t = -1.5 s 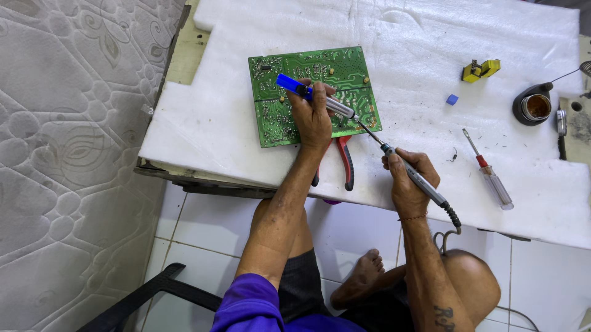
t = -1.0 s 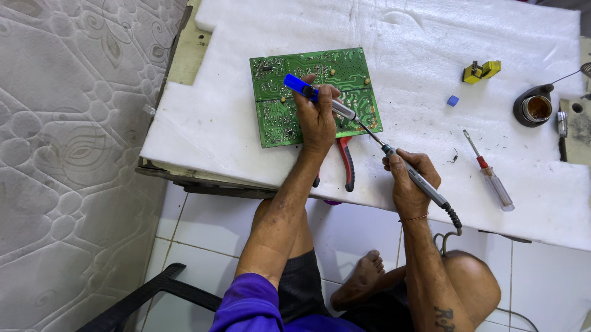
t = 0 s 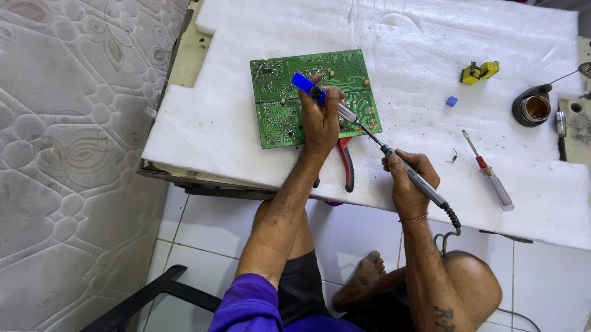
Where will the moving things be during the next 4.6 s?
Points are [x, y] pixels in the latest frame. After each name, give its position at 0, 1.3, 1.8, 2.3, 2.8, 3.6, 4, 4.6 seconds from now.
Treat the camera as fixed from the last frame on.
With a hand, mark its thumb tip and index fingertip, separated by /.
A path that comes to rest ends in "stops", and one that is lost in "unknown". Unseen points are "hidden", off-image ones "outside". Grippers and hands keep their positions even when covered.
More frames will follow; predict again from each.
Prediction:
left hand: [334, 90]/[322, 78] [321, 87]/[315, 80] stops

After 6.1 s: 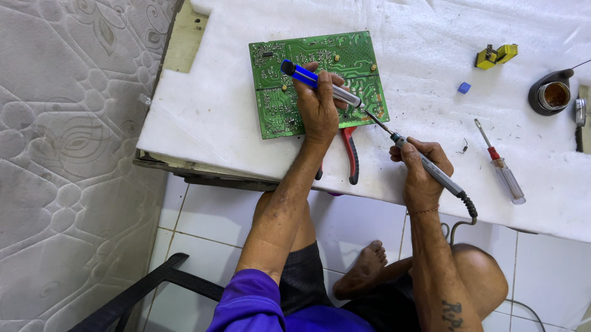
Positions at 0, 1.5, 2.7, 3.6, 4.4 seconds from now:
gray corded soldering iron: [418, 156] [419, 157] [415, 159] [414, 160] [408, 164]

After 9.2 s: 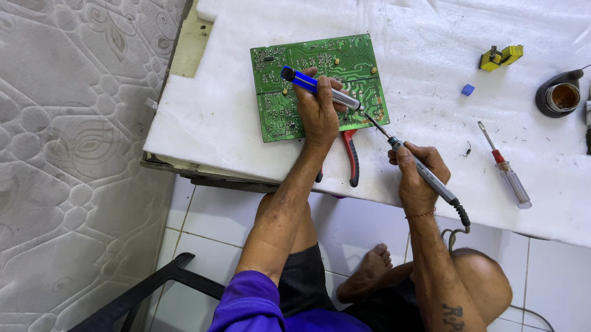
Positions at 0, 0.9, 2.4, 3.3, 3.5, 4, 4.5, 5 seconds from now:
gray corded soldering iron: [415, 161] [413, 163] [373, 174] [374, 174] [375, 175] [378, 174] [370, 174] [367, 174]
right hand: [400, 146]/[402, 145] [398, 150]/[402, 149] [365, 163]/[371, 164] [364, 164]/[371, 165] [366, 164]/[374, 166] [369, 163]/[376, 163] [362, 163]/[366, 162] [359, 162]/[360, 160]

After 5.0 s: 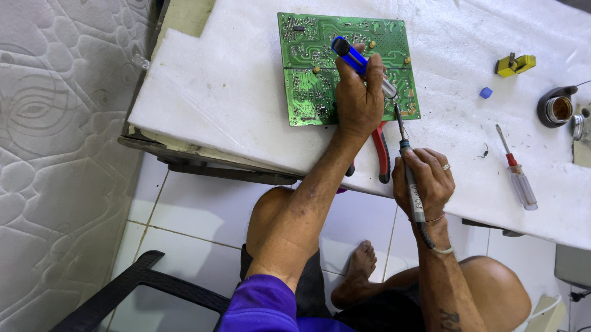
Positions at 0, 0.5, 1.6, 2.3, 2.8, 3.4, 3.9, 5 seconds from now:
blue and silver desoldering pump: [365, 68] [365, 68] [359, 65] [366, 65] [346, 56] [347, 62] stops
gray corded soldering iron: [410, 169] [421, 168] [467, 163] [482, 153] [474, 155] [465, 148] [457, 153] [452, 154]
left hand: [375, 60]/[364, 49] [376, 61]/[364, 49] [362, 53]/[355, 47] [367, 51]/[361, 48] [346, 40]/[342, 36] [350, 46]/[344, 44] [352, 47]/[348, 45] [354, 50]/[349, 44]
right hand: [400, 156]/[404, 153] [413, 154]/[417, 153] [457, 149]/[455, 151] [469, 137]/[472, 149] [465, 143]/[465, 149] [454, 133]/[455, 140] [442, 139]/[442, 141] [432, 142]/[438, 140]

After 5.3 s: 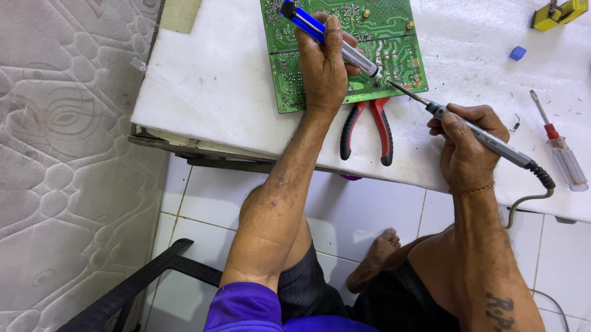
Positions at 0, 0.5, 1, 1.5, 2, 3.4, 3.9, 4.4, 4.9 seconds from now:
gray corded soldering iron: [466, 128] [466, 129] [456, 133] [462, 133] [453, 137] [429, 148] [460, 134] [466, 127] [476, 123]
right hand: [446, 116]/[451, 113] [446, 118]/[450, 115] [435, 120]/[439, 116] [443, 121]/[445, 117] [434, 123]/[438, 119] [411, 133]/[420, 129] [443, 121]/[444, 118] [451, 113]/[453, 122] [459, 108]/[462, 120]

